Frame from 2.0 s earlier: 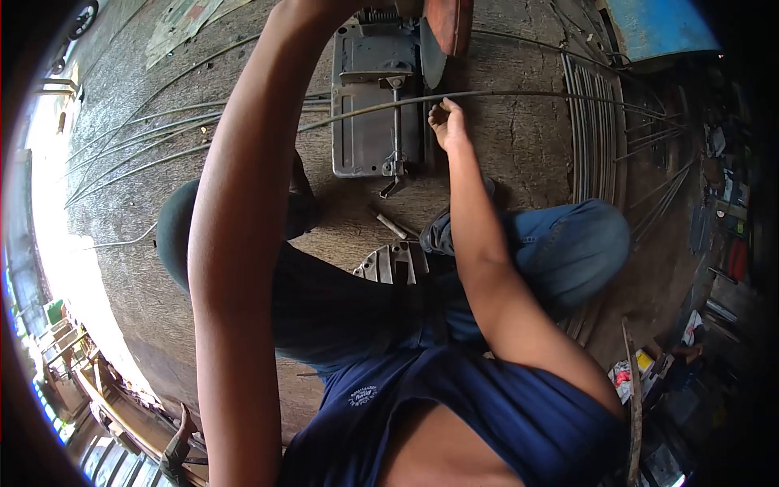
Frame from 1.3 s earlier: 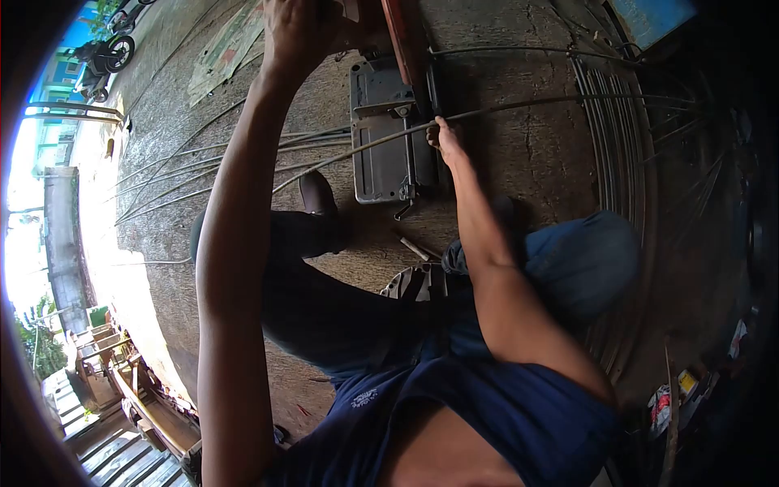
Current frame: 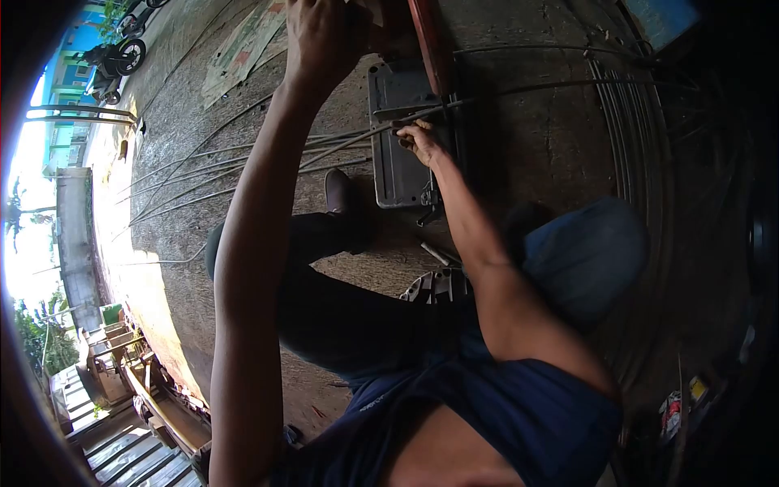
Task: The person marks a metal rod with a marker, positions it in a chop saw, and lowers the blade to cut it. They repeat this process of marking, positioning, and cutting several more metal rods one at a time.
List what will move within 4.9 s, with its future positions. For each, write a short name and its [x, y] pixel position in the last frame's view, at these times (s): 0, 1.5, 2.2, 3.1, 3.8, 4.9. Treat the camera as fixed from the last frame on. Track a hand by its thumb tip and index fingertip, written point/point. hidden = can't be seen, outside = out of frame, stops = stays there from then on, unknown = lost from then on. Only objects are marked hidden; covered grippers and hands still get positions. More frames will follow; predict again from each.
long metal rod: [420, 116] [391, 132] [450, 133] [373, 116] [393, 123] [386, 116]
chop saw head with red guard: [428, 39] [429, 61] [443, 42] [412, 39] [438, 75] [438, 75]
left hand: [348, 3]/outside [347, 6]/outside [358, 10]/outside [333, 7]/outside [436, 216]/[406, 198] [424, 201]/[411, 206]
right hand: [400, 131]/[402, 127] [508, 120]/[511, 127] [476, 101]/[487, 77] [477, 93]/[486, 85] [478, 94]/[490, 84] [473, 97]/[485, 88]

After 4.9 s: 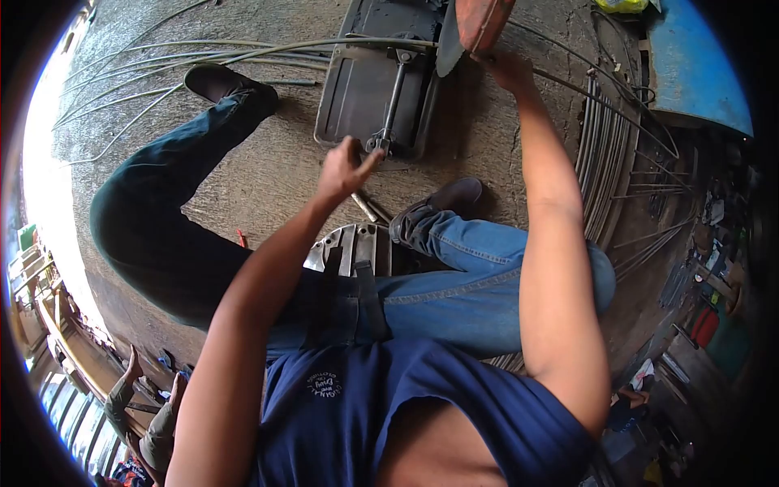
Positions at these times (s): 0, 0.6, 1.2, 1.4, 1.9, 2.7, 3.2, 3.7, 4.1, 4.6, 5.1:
long metal rod: [411, 43] [416, 43] [420, 49] [424, 50] [437, 53] [424, 34] [429, 33] [393, 27] [375, 22] [381, 24] [423, 35]
metal vise crank handle: [375, 151] [378, 167] stops
left hand: [376, 152]/[357, 152] [347, 164]/[313, 159] [381, 177]/[343, 134] [400, 184]/[357, 126] [284, 139]/[255, 135] [399, 71]/[412, 52] [396, 75]/[409, 53] [327, 50]/[323, 35] [310, 45]/[311, 29] [302, 41]/[308, 24] [293, 45]/[284, 34]
right hand: [471, 59]/[484, 56] [472, 58]/[490, 58] [474, 59]/[485, 53] [474, 60]/[485, 54] [473, 58]/[486, 53] [472, 59]/[483, 54] [472, 60]/[484, 57] [473, 63]/[485, 59] [477, 73]/[482, 62] [475, 81]/[482, 61] [465, 67]/[488, 76]

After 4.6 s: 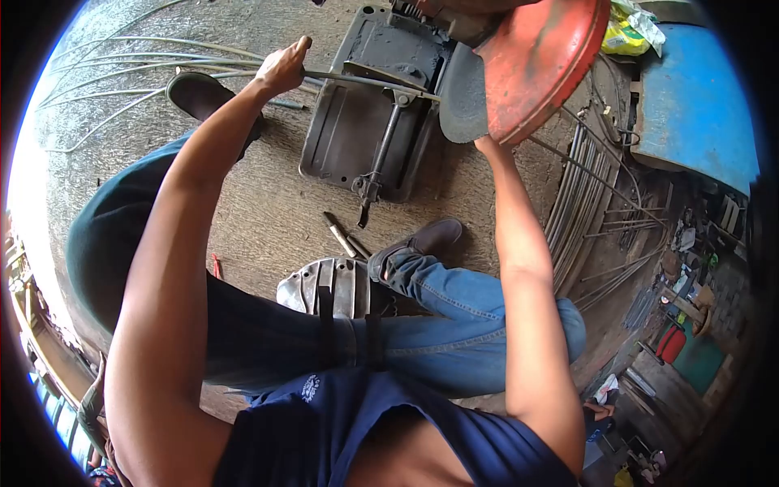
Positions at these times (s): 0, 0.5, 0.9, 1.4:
left hand: [298, 63]/[306, 44] [286, 65]/[278, 50] [285, 66]/[284, 45] [285, 72]/[284, 37]
right hand: [469, 124]/[479, 104] [463, 113]/[483, 121] [467, 117]/[487, 128] [469, 118]/[486, 121]

